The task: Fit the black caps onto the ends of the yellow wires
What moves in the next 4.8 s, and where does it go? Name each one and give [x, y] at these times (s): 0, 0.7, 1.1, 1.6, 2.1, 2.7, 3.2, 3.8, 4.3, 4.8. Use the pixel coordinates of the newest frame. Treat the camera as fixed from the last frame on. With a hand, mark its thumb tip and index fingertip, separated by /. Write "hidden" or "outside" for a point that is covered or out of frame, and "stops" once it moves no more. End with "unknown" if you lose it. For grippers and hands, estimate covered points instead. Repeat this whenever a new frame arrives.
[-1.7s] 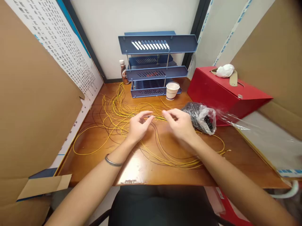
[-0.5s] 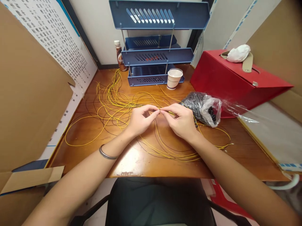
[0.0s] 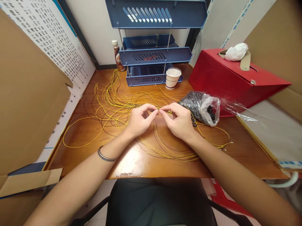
left hand: [158, 112]/[157, 112] [157, 112]/[156, 111] [157, 111]/[156, 110] [156, 110]/[157, 108] [157, 110]/[156, 108] [155, 110]/[157, 104] [159, 107]/[157, 109] stops

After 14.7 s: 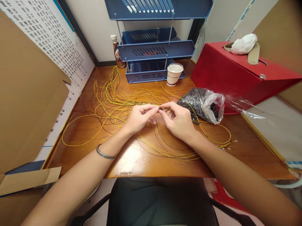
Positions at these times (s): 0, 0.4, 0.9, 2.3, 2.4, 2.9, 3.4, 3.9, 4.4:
yellow and brown wire pair: [158, 109] [156, 108] [152, 106] [154, 108] [153, 108] stops
left hand: [161, 109]/[162, 112] [159, 107]/[158, 110] [146, 96]/[147, 98] [158, 107]/[155, 121] [154, 102]/[153, 118] [141, 92]/[147, 107] [141, 94]/[145, 107] [150, 99]/[155, 103] [149, 96]/[150, 104]

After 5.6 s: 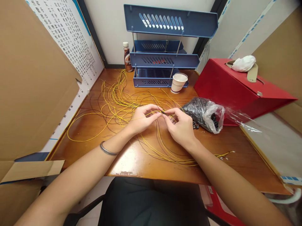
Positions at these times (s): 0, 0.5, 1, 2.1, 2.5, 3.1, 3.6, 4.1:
small black cap: [163, 112] [162, 112] [158, 107] [163, 113] [162, 113] [163, 113] [162, 112] [158, 110]
left hand: [163, 114]/[162, 111] [160, 109]/[163, 113] [156, 103]/[155, 108] [161, 107]/[162, 110] [157, 102]/[161, 109] [148, 96]/[155, 101] [156, 100]/[161, 108] [152, 97]/[156, 103]
right hand: [164, 115]/[164, 115] [164, 115]/[164, 114] [162, 117]/[163, 114] [163, 116]/[163, 114] [163, 117]/[163, 116] [164, 116]/[164, 115] [163, 116]/[162, 113] [159, 121]/[160, 111]

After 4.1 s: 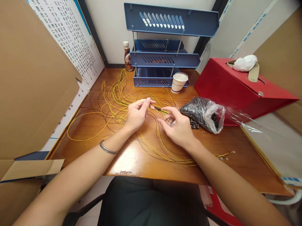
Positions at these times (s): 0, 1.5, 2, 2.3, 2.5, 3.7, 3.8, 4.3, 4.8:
yellow and brown wire pair: [162, 111] [155, 109] [157, 110] [157, 110] [157, 111] [155, 109] [158, 111] [151, 108] [151, 110]
left hand: [151, 97]/[156, 103] [151, 97]/[157, 103] [161, 106]/[161, 114] [161, 106]/[162, 117] [157, 101]/[161, 110] [149, 95]/[152, 111] [160, 104]/[154, 119] [140, 91]/[143, 107] [147, 95]/[145, 115]
right hand: [159, 120]/[160, 110] [160, 119]/[157, 113] [161, 116]/[160, 113] [163, 116]/[162, 113] [161, 117]/[160, 115] [162, 116]/[162, 116] [162, 117]/[162, 115] [161, 117]/[162, 117] [160, 119]/[160, 118]

